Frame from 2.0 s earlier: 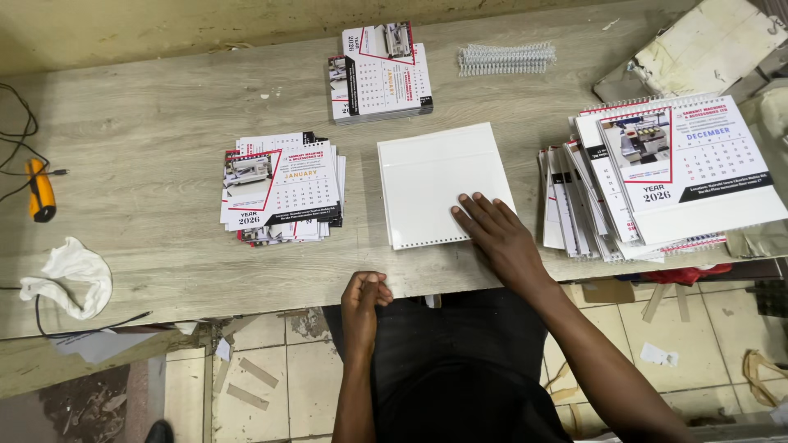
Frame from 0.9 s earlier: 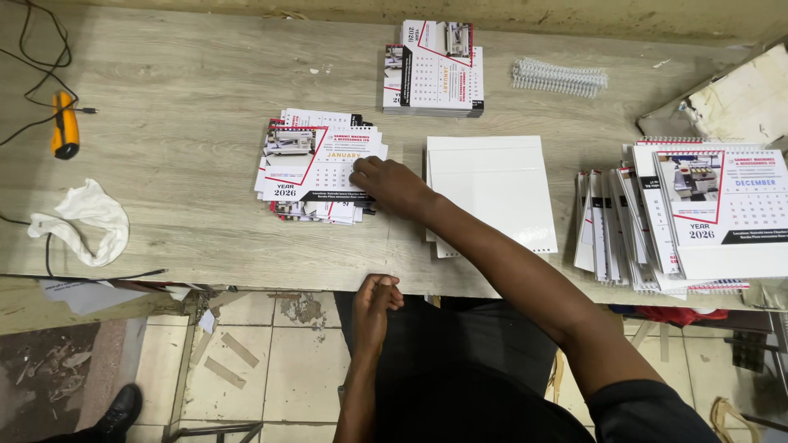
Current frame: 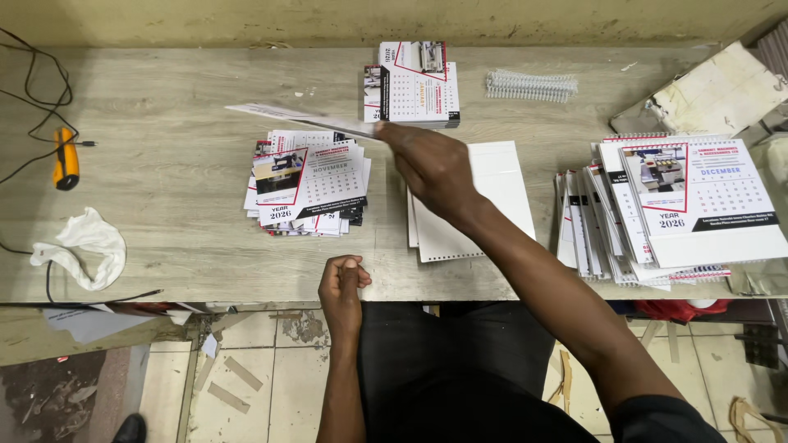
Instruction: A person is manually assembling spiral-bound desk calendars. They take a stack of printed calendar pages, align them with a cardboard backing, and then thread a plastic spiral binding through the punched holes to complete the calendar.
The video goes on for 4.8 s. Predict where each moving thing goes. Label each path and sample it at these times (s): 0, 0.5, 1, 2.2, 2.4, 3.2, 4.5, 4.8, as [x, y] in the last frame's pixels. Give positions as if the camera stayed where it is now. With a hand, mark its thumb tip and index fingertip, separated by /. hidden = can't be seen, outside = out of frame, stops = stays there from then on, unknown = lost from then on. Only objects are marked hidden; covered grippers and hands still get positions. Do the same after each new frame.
set of printed calendar pages: [308, 119] [305, 181] [290, 157] [493, 220] [493, 213] [488, 222] [474, 199] [471, 200]
white cardboard calendar backing: [478, 201] [478, 201] [478, 201] [478, 201] [478, 201] [478, 201] [475, 188] [468, 179]
left hand: [350, 261]/[361, 262] [349, 285]/[359, 286] [340, 274]/[350, 273] [455, 224]/[451, 223] [461, 220]/[451, 213] [426, 250]/[409, 236] [444, 205]/[435, 188] [446, 206]/[436, 193]
right hand: [392, 143]/[372, 134] [364, 199]/[342, 193] [350, 137]/[336, 129] [526, 234]/[527, 224] [523, 233]/[526, 221] [526, 225]/[532, 198] [511, 219]/[511, 203] [513, 213]/[520, 185]

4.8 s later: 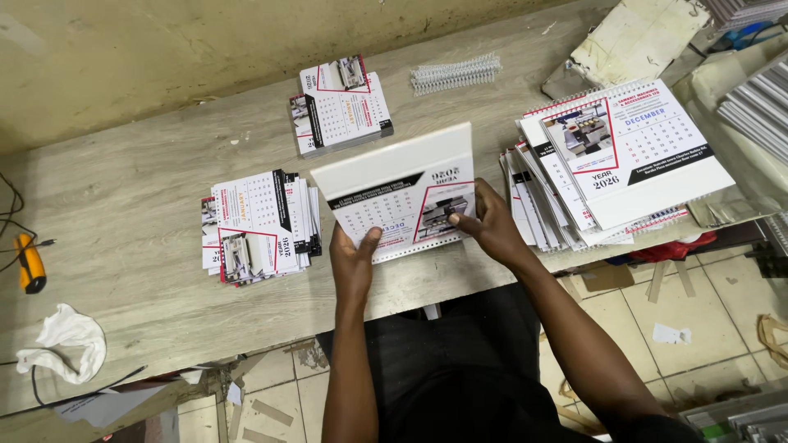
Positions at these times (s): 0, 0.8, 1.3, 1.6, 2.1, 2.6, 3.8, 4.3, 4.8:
set of printed calendar pages: [406, 212] [413, 239] stops
white cardboard calendar backing: [400, 191] [408, 224] stops
white spiral binding coil: hidden hidden hidden [443, 107] [430, 269] [439, 290] [422, 275] stops
left hand: [378, 226]/[368, 215] [377, 280]/[389, 285] [354, 289]/[368, 294] [357, 291]/[369, 298] [412, 304]/[418, 284] [428, 310]/[437, 310] [382, 284]/[389, 291] [383, 276]/[393, 294] [378, 273]/[389, 289]
right hand: [449, 215]/[449, 186] [479, 154]/[479, 151] [456, 106]/[452, 85] [463, 114]/[462, 101] [429, 273]/[451, 257] [469, 309]/[521, 308] [397, 324]/[398, 318] [456, 263]/[456, 272] [455, 260]/[456, 267]

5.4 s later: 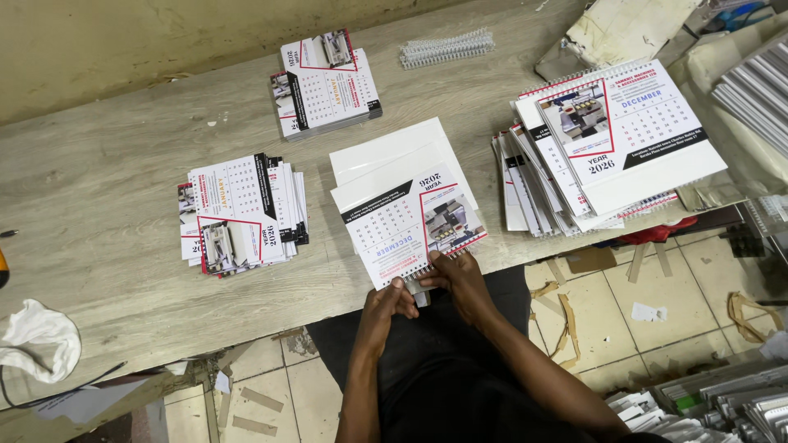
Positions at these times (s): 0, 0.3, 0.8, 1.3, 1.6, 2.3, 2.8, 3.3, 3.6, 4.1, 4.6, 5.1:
set of printed calendar pages: [412, 228] [486, 207] [642, 147] [634, 147] stops
set of printed calendar pages: [238, 214] [238, 214] [238, 214] [238, 214] [238, 214] [223, 218] [324, 190] [393, 243] [340, 223] [379, 245] [396, 254] [408, 193]
white cardboard calendar backing: [406, 215] [474, 192] [635, 135] [627, 133] stops
white cardboard calendar backing: [389, 150] [389, 150] [389, 150] [389, 150] [389, 150] [389, 150] [389, 150] [389, 150] [402, 182] [397, 202] [393, 217] [407, 187]
white spiral binding coil: [433, 265] [523, 251] [670, 195] [656, 196] stops
left hand: [398, 279]/[414, 302] [408, 308]/[429, 302] [389, 281]/[404, 283] [364, 278]/[374, 278] [347, 292]/[357, 294] [337, 302]/[350, 301] [327, 293]/[341, 290] [349, 260]/[357, 251] [299, 261]/[298, 250] [331, 263]/[333, 254] [345, 270]/[321, 250] [360, 218]/[344, 195]
right hand: [428, 251]/[430, 261] [519, 243]/[514, 220] [674, 183]/[662, 211] [385, 259]/[379, 244] [275, 261]/[265, 240] [266, 241]/[253, 234] [343, 133]/[303, 133] [340, 216]/[318, 198] [438, 239]/[429, 194] [457, 258]/[445, 247] [441, 255]/[448, 234] [437, 199]/[443, 157]

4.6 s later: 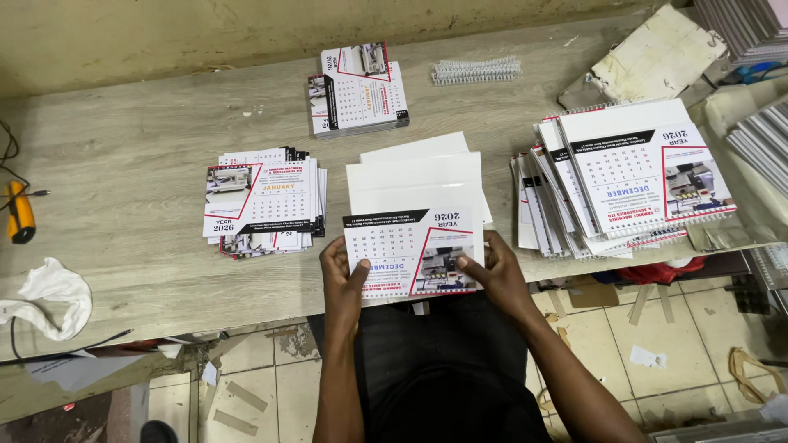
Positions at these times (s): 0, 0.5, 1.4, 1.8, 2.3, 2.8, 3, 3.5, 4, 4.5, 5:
set of printed calendar pages: [412, 253] [431, 197] [419, 227] stops
white cardboard calendar backing: [416, 215] [431, 189] [416, 214] stops
white spiral binding coil: hidden hidden hidden hidden hidden hidden [481, 105] [490, 230] [408, 274] [411, 269] [428, 266]
bunch of white spiral coils: [475, 70] [475, 70] [475, 70] [475, 70] [469, 81] [466, 97] stops
left hand: [364, 260]/[342, 239] [385, 211]/[372, 189] [384, 253]/[386, 255] [342, 253]/[354, 258] [352, 249]/[356, 263] [352, 251]/[355, 264] [353, 252]/[357, 265] [348, 258]/[358, 261] [388, 292]/[388, 280] [383, 271]/[390, 273] [383, 269]/[388, 271]
right hand: [458, 257]/[466, 238] [461, 203]/[471, 165] [466, 216]/[478, 199] [469, 16]/[452, 16] [486, 94]/[491, 79] [461, 95]/[477, 82] [458, 92]/[469, 75] [488, 213]/[471, 193] [410, 282]/[400, 268] [408, 278]/[395, 274] [420, 265]/[418, 275]

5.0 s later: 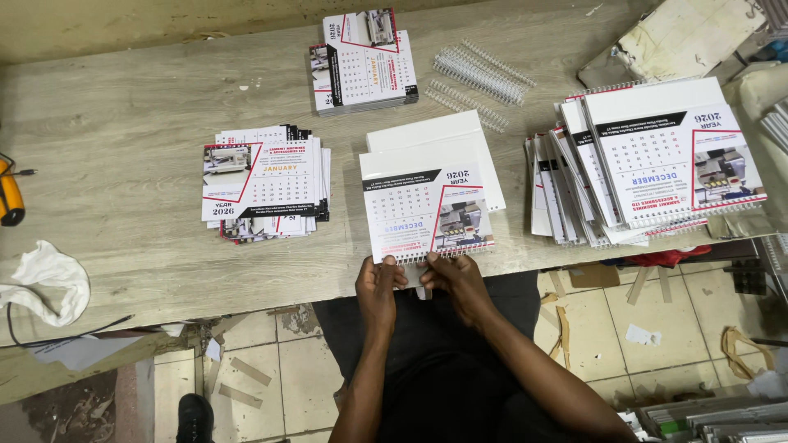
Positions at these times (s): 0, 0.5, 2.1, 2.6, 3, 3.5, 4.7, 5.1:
set of printed calendar pages: [427, 214] [428, 213] [751, 100] [691, 124] [669, 126] stops
set of printed calendar pages: [260, 180] [260, 180] [260, 180] [260, 180] [260, 180] [260, 180] [254, 187] [239, 203]
white cardboard calendar backing: [425, 202] [426, 201] [730, 124] [694, 149] [676, 146] stops
white spiral binding coil: [437, 255] [437, 254] outside [677, 71] [650, 81] stops
left hand: [390, 257]/[395, 259] [386, 248]/[393, 267] [424, 271]/[426, 267] [419, 271]/[423, 265] [411, 264]/[418, 263] [307, 228]/[301, 204] [296, 209]/[304, 195] [244, 206]/[247, 200]
right hand: [429, 254]/[426, 264] [448, 246]/[441, 265] [785, 40]/[770, 30] [679, 67]/[662, 49] [474, 227]/[471, 184] [448, 231]/[453, 200] [462, 269]/[457, 247] [461, 272]/[459, 248]

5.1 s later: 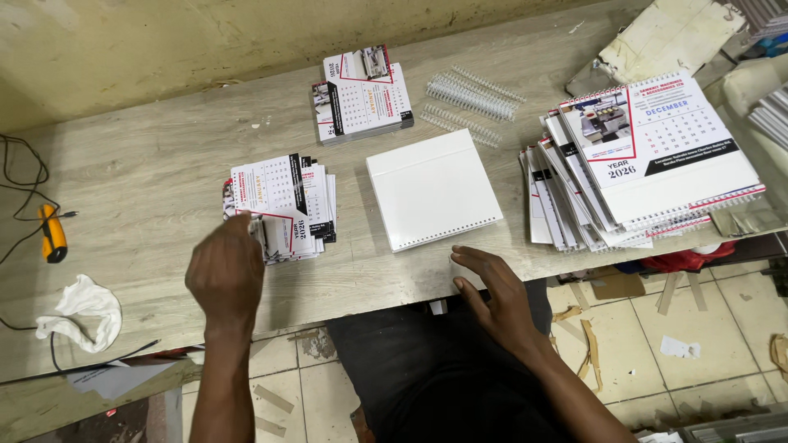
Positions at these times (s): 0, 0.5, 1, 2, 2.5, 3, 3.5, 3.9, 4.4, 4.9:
set of printed calendar pages: [250, 228] [451, 290] [497, 228] [448, 208] [443, 211] [426, 225] [419, 229] [419, 226] [424, 221] [425, 220]
white cardboard calendar backing: [433, 190] [433, 190] [419, 186] [456, 191] [444, 196] [422, 212] [416, 215] [416, 213] [421, 210] [422, 209]
white spiral binding coil: hidden hidden hidden hidden hidden hidden hidden [474, 122] [510, 198] [416, 270]
left hand: [252, 229]/[255, 224] [388, 239]/[379, 220] [392, 237]/[385, 240] [386, 227]/[385, 219] [407, 222]/[398, 207] [389, 262]/[397, 260] [387, 261]/[394, 259] [387, 260]/[395, 258] [377, 254]/[394, 256] [396, 289]/[397, 276]
right hand: [456, 279]/[452, 255] [489, 289]/[487, 270] [546, 236]/[547, 218] [487, 200]/[499, 165] [489, 220]/[491, 197] [463, 236]/[467, 205] [485, 143]/[480, 135] [486, 136]/[483, 121] [505, 198]/[495, 185] [407, 276]/[401, 265]

